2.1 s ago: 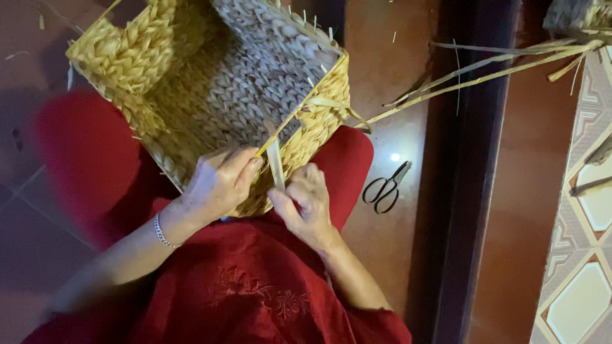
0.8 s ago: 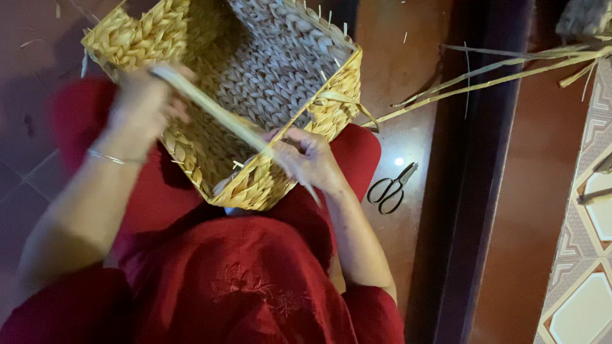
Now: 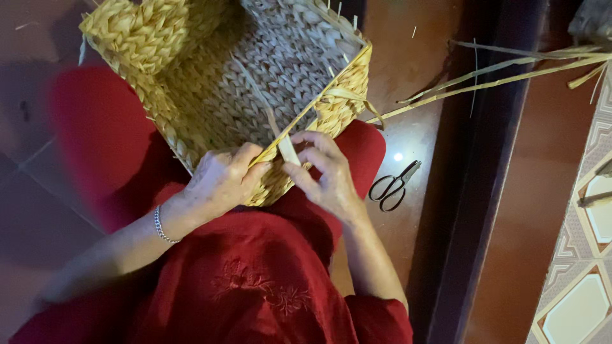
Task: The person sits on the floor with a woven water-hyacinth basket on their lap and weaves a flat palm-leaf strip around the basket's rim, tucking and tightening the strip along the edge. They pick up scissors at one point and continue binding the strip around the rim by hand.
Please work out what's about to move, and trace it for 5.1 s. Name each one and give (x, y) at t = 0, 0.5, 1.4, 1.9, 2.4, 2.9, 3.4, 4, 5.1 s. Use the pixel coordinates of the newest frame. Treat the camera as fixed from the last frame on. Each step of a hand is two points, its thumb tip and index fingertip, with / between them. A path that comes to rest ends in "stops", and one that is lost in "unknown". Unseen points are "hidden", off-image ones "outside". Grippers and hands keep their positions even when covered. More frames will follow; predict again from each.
woven water-hyacinth basket: (232, 84) (233, 87) (231, 80) (233, 82) (234, 85) (249, 62) (248, 65) (249, 66) (259, 67)
long flat leaf strip: (279, 136) (287, 164) (224, 157) (181, 60) (278, 127) (309, 114) (302, 215) (172, 118) (122, 102)
left hand: (266, 166)/(257, 155) (268, 163)/(259, 152) (265, 126)/(266, 124) outside/(162, 27) (273, 166)/(264, 147) (280, 128)/(278, 115) (275, 136)/(271, 112) (214, 84)/(225, 78) (253, 103)/(265, 93)
right hand: (288, 169)/(299, 164) (280, 212)/(302, 211) (293, 138)/(279, 119) (281, 140)/(276, 132) (294, 151)/(302, 144) (310, 140)/(327, 142) (284, 244)/(314, 251) (302, 145)/(303, 133) (397, 182)/(407, 182)

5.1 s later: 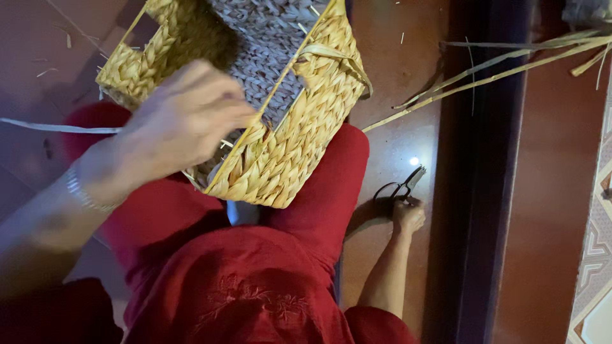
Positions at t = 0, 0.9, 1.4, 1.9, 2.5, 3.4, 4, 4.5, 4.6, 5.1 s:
black metal scissors: (404, 187) (310, 188) (285, 170) (309, 171) (329, 160) (329, 97) (333, 91) (331, 91) (331, 91) (390, 164)
long flat leaf strip: (105, 130) (96, 135) (88, 130) (217, 117) stops
short yellow leaf strip: (342, 57) (342, 57) (342, 57) (342, 57) (363, 63) (342, 41) (346, 42) (352, 47) (351, 44) (288, 52)
left hand: (236, 121)/(247, 110) (267, 133)/(264, 133) (273, 140)/(268, 136) (243, 72)/(255, 67) (334, 43)/(334, 37) (311, 33)/(302, 24) (314, 34)/(310, 23) (325, 38)/(321, 26) (328, 32)/(324, 22) (254, 33)/(258, 31)
right hand: (401, 186)/(412, 186) (290, 211)/(317, 169) (268, 185)/(293, 149) (283, 186)/(307, 153) (305, 175)/(328, 146) (298, 122)/(338, 78) (299, 117)/(340, 72) (301, 114)/(337, 70) (303, 114)/(336, 72) (375, 159)/(393, 147)

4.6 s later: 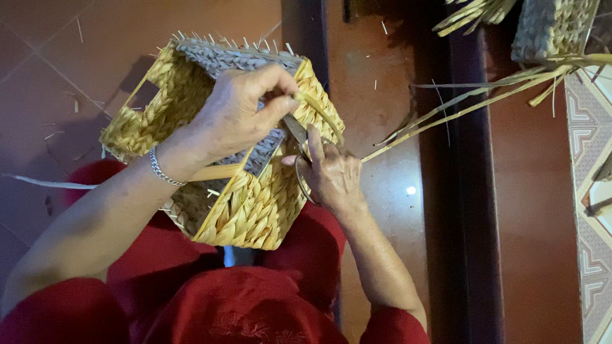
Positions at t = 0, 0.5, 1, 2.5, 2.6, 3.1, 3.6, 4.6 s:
black metal scissors: (305, 143) (372, 200) (366, 231) (370, 209) (389, 210) (388, 223) stops
short yellow leaf strip: (316, 107) (266, 113) (246, 141) (228, 148) (231, 141) (294, 190) (321, 206) (301, 137)
left hand: (297, 98)/(293, 90) (237, 100)/(242, 98) (195, 134)/(204, 137) (180, 154)/(193, 160) (188, 160)/(202, 160) (273, 231)/(276, 223) (278, 243)/(279, 229) (278, 137)/(274, 126)
right hand: (287, 161)/(312, 124) (360, 195)/(375, 183) (383, 233)/(345, 214) (391, 195)/(353, 187) (385, 192)/(375, 193) (377, 210)/(389, 208) (330, 193)/(316, 187) (316, 150)/(315, 139)

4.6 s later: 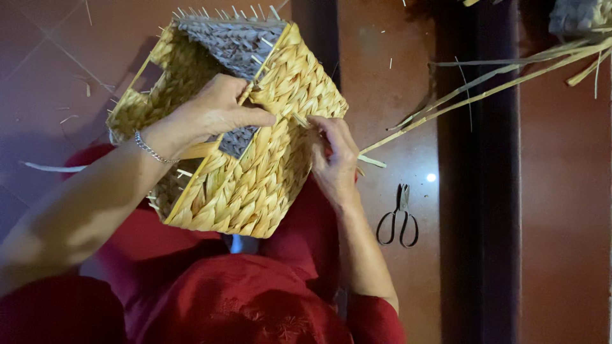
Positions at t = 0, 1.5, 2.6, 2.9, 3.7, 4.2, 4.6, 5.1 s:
woven water-hyacinth basket: (229, 124) (226, 118) (215, 113) (215, 114) (211, 115) (207, 116) (204, 116) (200, 113)
short yellow leaf strip: (298, 118) (272, 111) (276, 109) (277, 107) (288, 113) (330, 156) (299, 127) (256, 95)
left hand: (273, 118)/(269, 106) (255, 98)/(275, 98) (279, 112)/(285, 97) (281, 109)/(287, 96) (261, 111)/(268, 103) (270, 119)/(271, 116) (266, 122)/(271, 111) (269, 126)/(266, 100)
right hand: (315, 133)/(312, 120) (287, 130)/(281, 113) (285, 114)/(295, 108) (289, 112)/(296, 105) (290, 112)/(301, 108) (349, 172)/(340, 162) (314, 143)/(320, 146) (260, 99)/(279, 102)

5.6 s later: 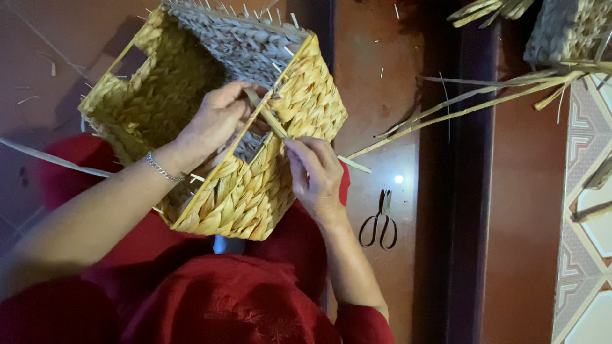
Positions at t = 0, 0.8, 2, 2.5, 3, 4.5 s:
short yellow leaf strip: (272, 119) (261, 111) (301, 151) (310, 161) (290, 138) (275, 118)
left hand: (253, 98)/(269, 88) (268, 112)/(269, 98) (275, 128)/(275, 113) (274, 119)/(279, 119) (283, 125)/(282, 122) (268, 116)/(274, 127)
right hand: (291, 152)/(291, 142) (294, 153)/(283, 129) (326, 169)/(329, 173) (342, 183)/(346, 182) (298, 144)/(307, 145) (308, 122)/(300, 127)

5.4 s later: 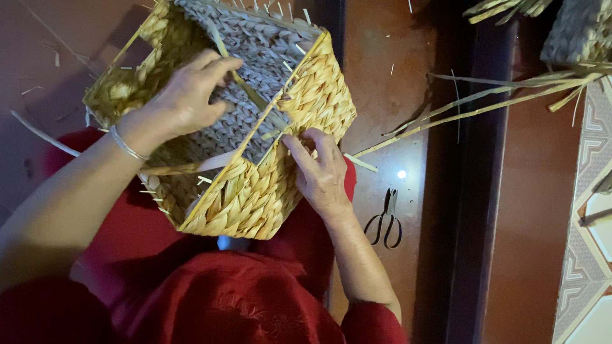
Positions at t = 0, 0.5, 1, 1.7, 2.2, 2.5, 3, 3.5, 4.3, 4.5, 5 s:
short yellow leaf strip: (244, 84) (267, 109) (268, 116) (300, 156) (301, 168) (292, 156) (261, 154) (234, 105) (267, 116) (262, 118) (263, 120)
left hand: (235, 95)/(243, 66) (266, 108)/(268, 112) (280, 123)/(283, 114) (278, 128)/(278, 116) (278, 133)/(278, 130) (276, 140)/(281, 124) (269, 120)/(285, 120) (239, 93)/(236, 75) (264, 108)/(268, 113) (270, 119)/(273, 116) (279, 129)/(284, 114)
right hand: (305, 160)/(289, 137) (300, 163)/(289, 137) (302, 160)/(291, 138) (326, 177)/(330, 179) (340, 206)/(335, 182) (296, 175)/(298, 168) (303, 148)/(296, 132) (296, 164)/(285, 142) (297, 169)/(287, 142) stops

